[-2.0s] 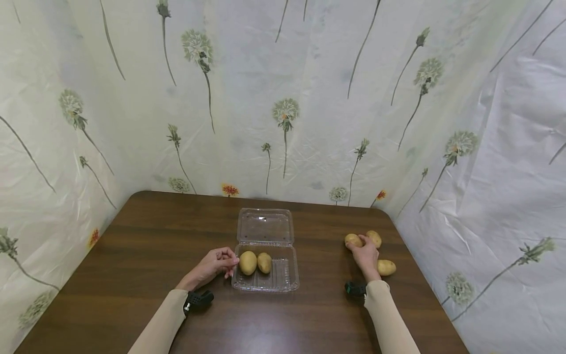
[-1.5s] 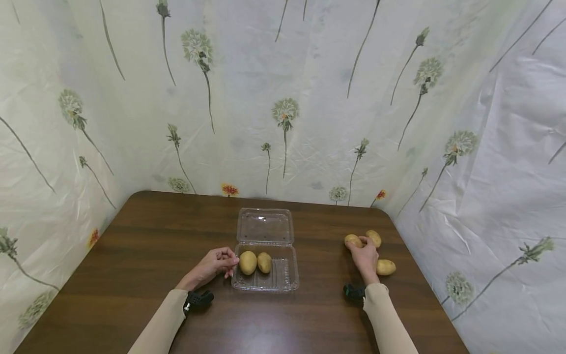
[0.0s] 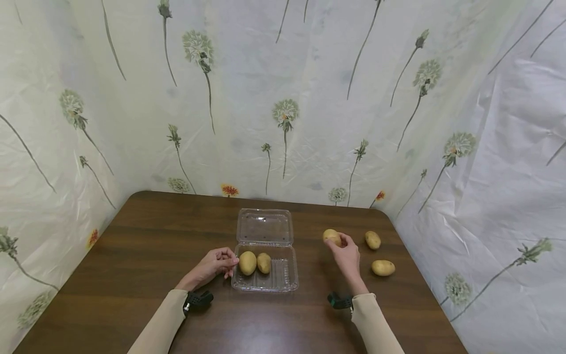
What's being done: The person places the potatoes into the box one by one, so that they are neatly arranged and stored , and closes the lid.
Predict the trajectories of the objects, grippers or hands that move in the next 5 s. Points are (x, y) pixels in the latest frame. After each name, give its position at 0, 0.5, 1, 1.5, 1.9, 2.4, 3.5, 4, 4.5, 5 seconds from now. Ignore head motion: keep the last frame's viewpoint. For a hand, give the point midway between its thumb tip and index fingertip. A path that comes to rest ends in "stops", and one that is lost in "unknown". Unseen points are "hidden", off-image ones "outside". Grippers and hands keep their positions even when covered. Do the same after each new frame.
yellow potato: (332, 237) (317, 238) (304, 239) (288, 246) (279, 251) (276, 253) stops
right hand: (341, 234) (328, 236) (314, 237) (298, 243) (289, 247) (287, 249) stops

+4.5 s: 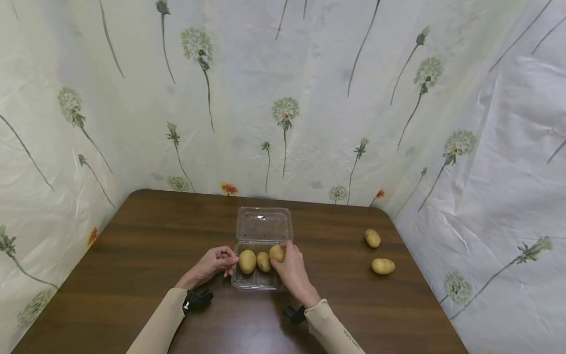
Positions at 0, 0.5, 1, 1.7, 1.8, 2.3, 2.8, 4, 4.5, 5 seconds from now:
right hand: (288, 250) (287, 252) (287, 253) (286, 254) (287, 255) (287, 253) (286, 253) (294, 244) (303, 240) (316, 240)

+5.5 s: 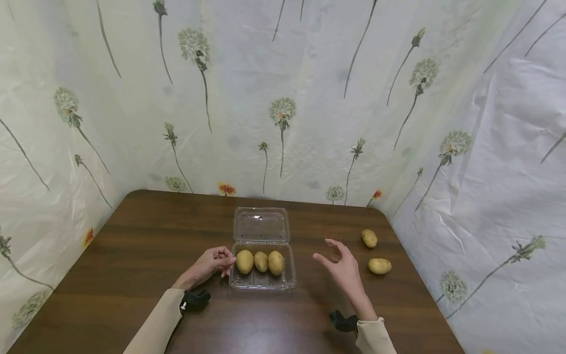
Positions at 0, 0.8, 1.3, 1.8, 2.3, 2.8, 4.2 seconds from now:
right hand: (330, 245) (369, 249) (385, 249) (390, 253) (386, 257) stops

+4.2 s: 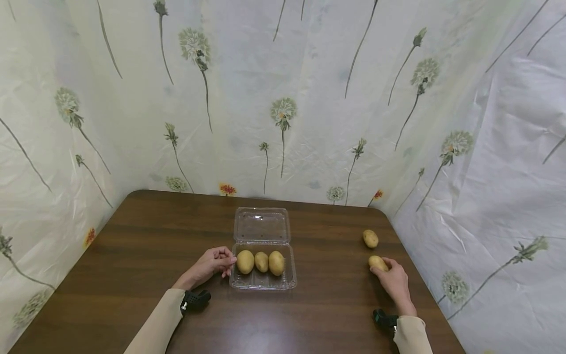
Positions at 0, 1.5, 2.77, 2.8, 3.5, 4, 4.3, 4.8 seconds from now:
yellow potato: (378, 264) (371, 257) (340, 244) (339, 243) (307, 238) (287, 245) (275, 250) (262, 258)
right hand: (385, 260) (380, 254) (350, 241) (349, 240) (318, 236) (298, 241) (286, 246) (272, 255)

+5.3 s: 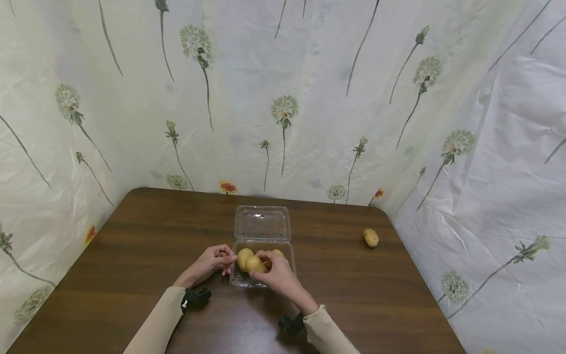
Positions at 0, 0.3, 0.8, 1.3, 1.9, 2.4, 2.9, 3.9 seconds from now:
yellow potato: (256, 265) (255, 268) (252, 272) (251, 274) stops
right hand: (265, 263) (264, 265) (261, 267) (262, 268) (264, 269) (263, 269) (271, 257) (291, 245)

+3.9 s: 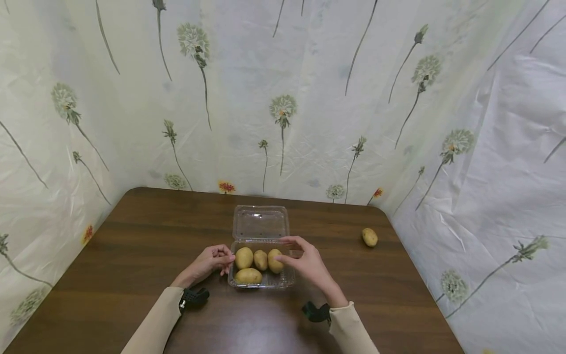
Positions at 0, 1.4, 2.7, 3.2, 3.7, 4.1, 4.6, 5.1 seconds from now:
right hand: (290, 245) (361, 235) (379, 231) stops

